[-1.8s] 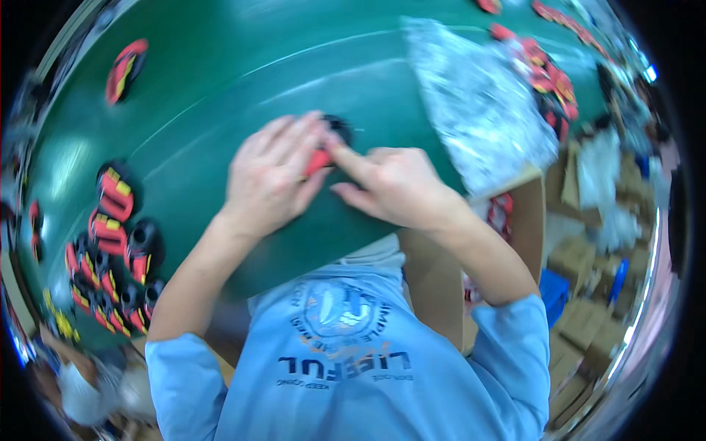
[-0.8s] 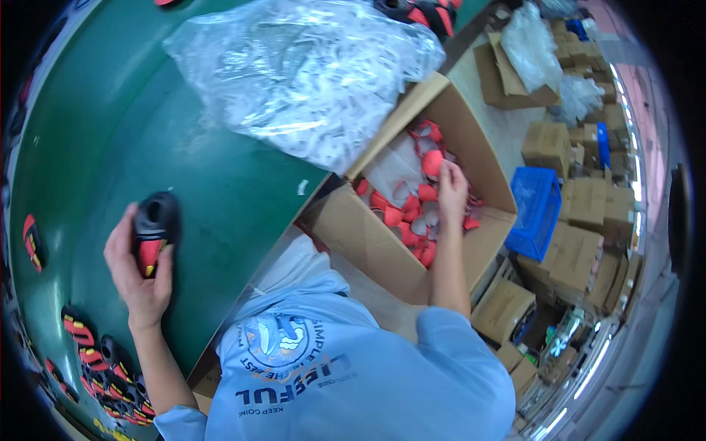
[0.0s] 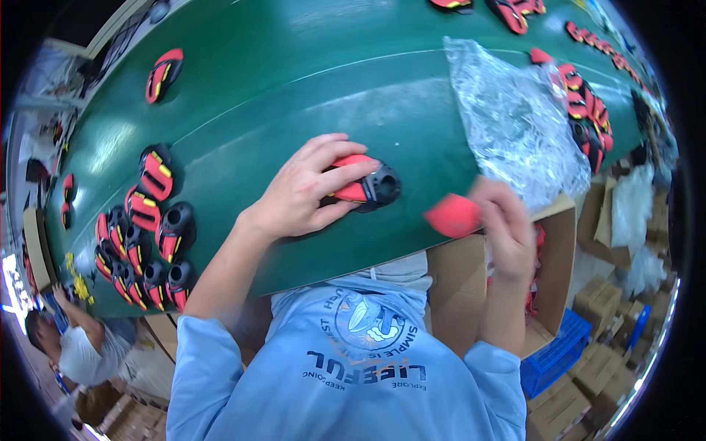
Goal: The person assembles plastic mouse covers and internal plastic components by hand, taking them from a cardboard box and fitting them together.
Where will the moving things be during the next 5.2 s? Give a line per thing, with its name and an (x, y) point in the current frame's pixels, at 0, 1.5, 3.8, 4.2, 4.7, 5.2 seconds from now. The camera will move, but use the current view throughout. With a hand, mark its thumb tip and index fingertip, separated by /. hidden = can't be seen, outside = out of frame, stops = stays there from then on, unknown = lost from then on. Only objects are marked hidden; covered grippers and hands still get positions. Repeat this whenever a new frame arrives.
red and black mouse shell: (360, 182) (367, 182) hidden (210, 36) stops
red curved mouse cover: (453, 216) (394, 177) hidden (234, 13) stops
red and black mouse shell: (450, 3) (450, 3) (450, 3) (450, 3) (394, 21) (348, 162)
left hand: (349, 198)/(370, 156) (362, 201)/(374, 147) (348, 197)/(370, 171) (329, 18)/outside (388, 36)/outside (361, 211)/(358, 178)
right hand: (482, 206)/(476, 206) (385, 208)/(393, 154) (307, 172)/(309, 149) (500, 109)/(501, 104) (530, 131)/(536, 125) (366, 207)/(376, 192)

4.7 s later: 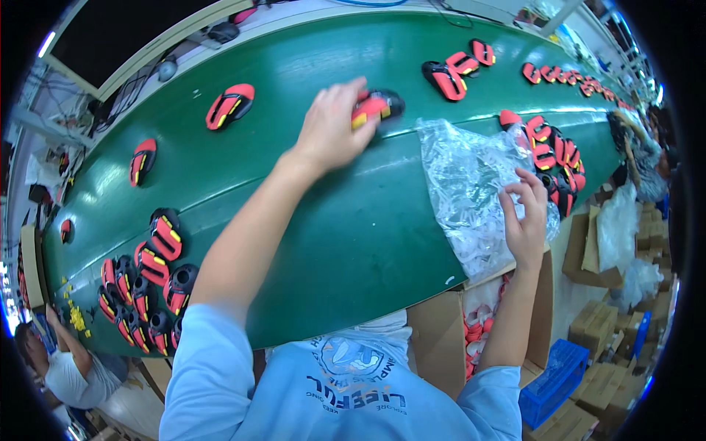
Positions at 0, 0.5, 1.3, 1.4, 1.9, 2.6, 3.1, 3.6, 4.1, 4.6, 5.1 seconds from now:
red and black mouse shell: (375, 109) (330, 247) (338, 259) (338, 257) (339, 258) (349, 255) (345, 250) (355, 251) (349, 257) (333, 260) (339, 256)
red curved mouse cover: hidden hidden hidden hidden hidden hidden hidden hidden (411, 273) (366, 253) (387, 240)
small translucent plastic insert: hidden (353, 275) (361, 251) (358, 253) (352, 249) hidden hidden hidden hidden hidden hidden
left hand: (370, 120)/(358, 82) (347, 281)/(344, 256) (351, 274)/(353, 237) (348, 271)/(352, 238) (350, 268)/(349, 232) (335, 266)/(337, 226) (320, 265)/(327, 224) (320, 256)/(327, 215) (339, 268)/(349, 220) (354, 272)/(356, 222) (350, 270)/(352, 226)
right hand: (497, 195)/(503, 189) (351, 279)/(359, 266) (371, 252)/(368, 243) (367, 253)/(365, 244) (365, 255)/(361, 246) (417, 254)/(417, 236) (541, 219)/(541, 216) (474, 312)/(480, 311) (431, 283)/(427, 250) (364, 271)/(362, 234) (380, 264)/(381, 214)

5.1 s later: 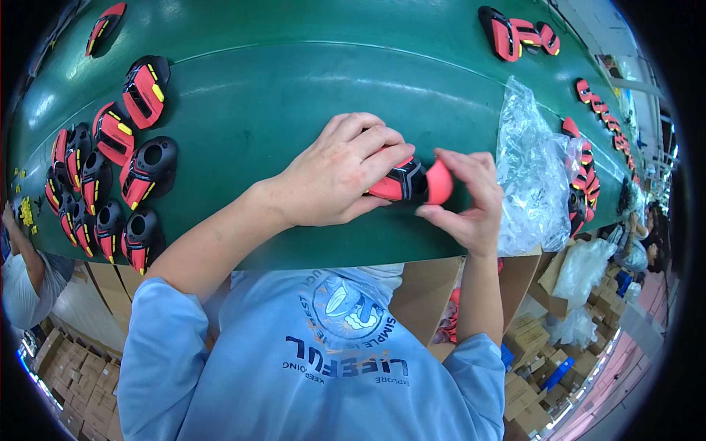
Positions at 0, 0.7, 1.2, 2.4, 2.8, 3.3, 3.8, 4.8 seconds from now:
red and black mouse shell: (392, 181) (391, 186) (389, 185) hidden (371, 175) (384, 179) (393, 187) (392, 190)
red curved mouse cover: (439, 182) (417, 185) (416, 185) hidden hidden (416, 186) (436, 192) (420, 187)
left hand: (378, 199)/(408, 149) (380, 201)/(416, 156) (381, 202)/(419, 152) (366, 198)/(400, 184) (381, 195)/(409, 145) (383, 209)/(409, 133) (383, 212)/(416, 144) (385, 208)/(423, 160)
right hand: (418, 205)/(446, 152) (399, 208)/(425, 165) (401, 208)/(419, 165) (340, 156)/(353, 129) (481, 88)/(480, 34) (398, 212)/(413, 156) (404, 227)/(432, 165) (405, 213)/(423, 163)

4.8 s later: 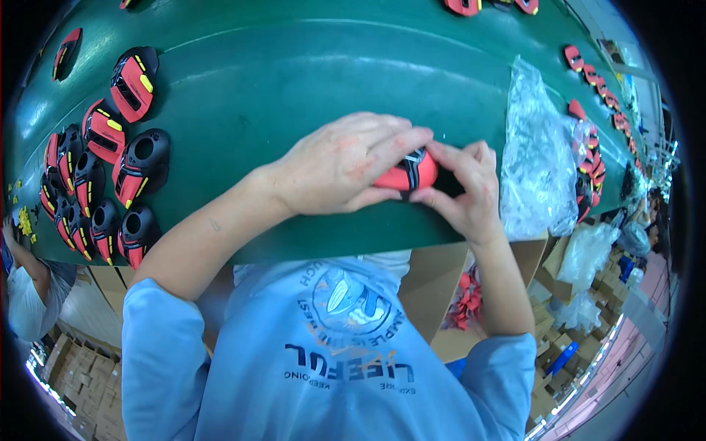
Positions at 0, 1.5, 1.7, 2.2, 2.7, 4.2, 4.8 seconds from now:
red and black mouse shell: (397, 172) outside outside stops
red curved mouse cover: (426, 169) outside outside stops
red and black mouse shell: (463, 4) (463, 4) outside (398, 112) (373, 159) (382, 146) (354, 137)
left hand: (391, 191)/(428, 139) outside (430, 5)/outside (360, 144)/(404, 83) (353, 176)/(390, 117) (351, 164)/(382, 155) (467, 252)/(460, 219)
right hand: (412, 196)/(428, 143) (532, 141)/(534, 137) (508, 106)/(519, 103) (541, 174)/(553, 156) (403, 144)/(394, 130) (441, 188)/(451, 182) (510, 246)/(510, 224)

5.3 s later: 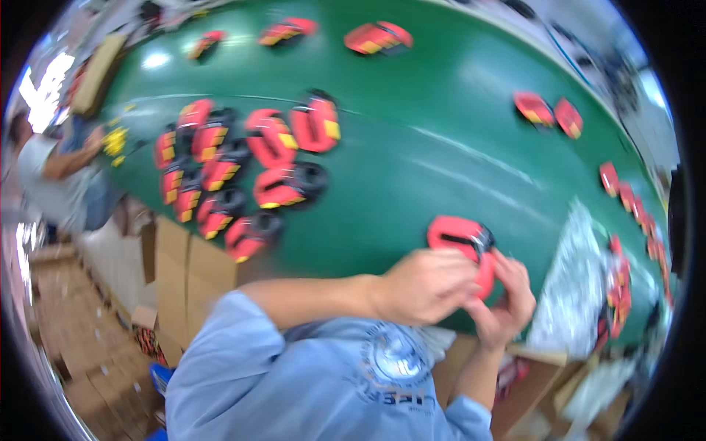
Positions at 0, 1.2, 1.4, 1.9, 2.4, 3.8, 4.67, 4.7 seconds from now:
red and black mouse shell: (459, 238) (461, 247) (460, 250) (476, 261) hidden (377, 40) stops
red curved mouse cover: (482, 277) (480, 256) (477, 255) hidden hidden (406, 34) stops
red and black mouse shell: (534, 108) (534, 108) (534, 108) (534, 108) (534, 108) (477, 84) (472, 259) (473, 262)
left hand: (470, 291)/(469, 284) (447, 266)/(473, 224) (447, 271)/(476, 235) (478, 268)/(489, 256) (453, 260)/(476, 246) (504, 107)/(493, 63) (464, 279)/(486, 242) (464, 279)/(486, 242)
right hand: (454, 299)/(492, 259) (471, 273)/(482, 234) (468, 270)/(480, 235) (503, 229)/(501, 192) (448, 213)/(448, 189) (505, 298)/(511, 282) (586, 288)/(586, 291) (589, 298)/(588, 301)

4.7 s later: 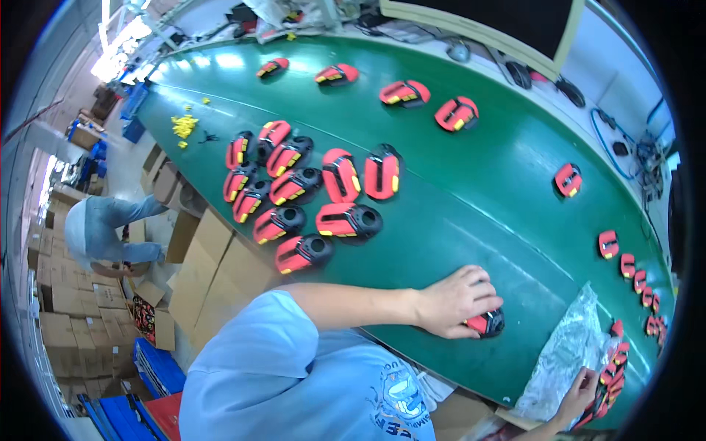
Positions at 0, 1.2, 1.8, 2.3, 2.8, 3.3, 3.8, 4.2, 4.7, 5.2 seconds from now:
red and black mouse shell: (482, 321) (484, 309) (478, 305) (486, 302) (488, 305) (490, 310) (496, 310) (491, 307) (478, 300) (479, 307)
red curved mouse cover: hidden hidden hidden hidden hidden hidden (456, 426) (530, 415) (491, 311) (496, 324)
left hand: (472, 331)/(498, 300) (473, 323)/(508, 296) (466, 318)/(499, 287) (467, 317)/(504, 272) (469, 311)/(498, 289) (455, 284)/(488, 265) (459, 285)/(492, 264) (462, 309)/(497, 278) (462, 319)/(492, 299) (462, 324)/(506, 283)
right hand: (586, 365)/(584, 368) (498, 319)/(511, 303) (494, 310)/(496, 306) (494, 308)/(501, 309) (466, 336)/(488, 306) (494, 398)/(500, 396) (455, 423)/(456, 429) (523, 422)/(533, 415) (487, 328)/(500, 333) (476, 344)/(498, 303)

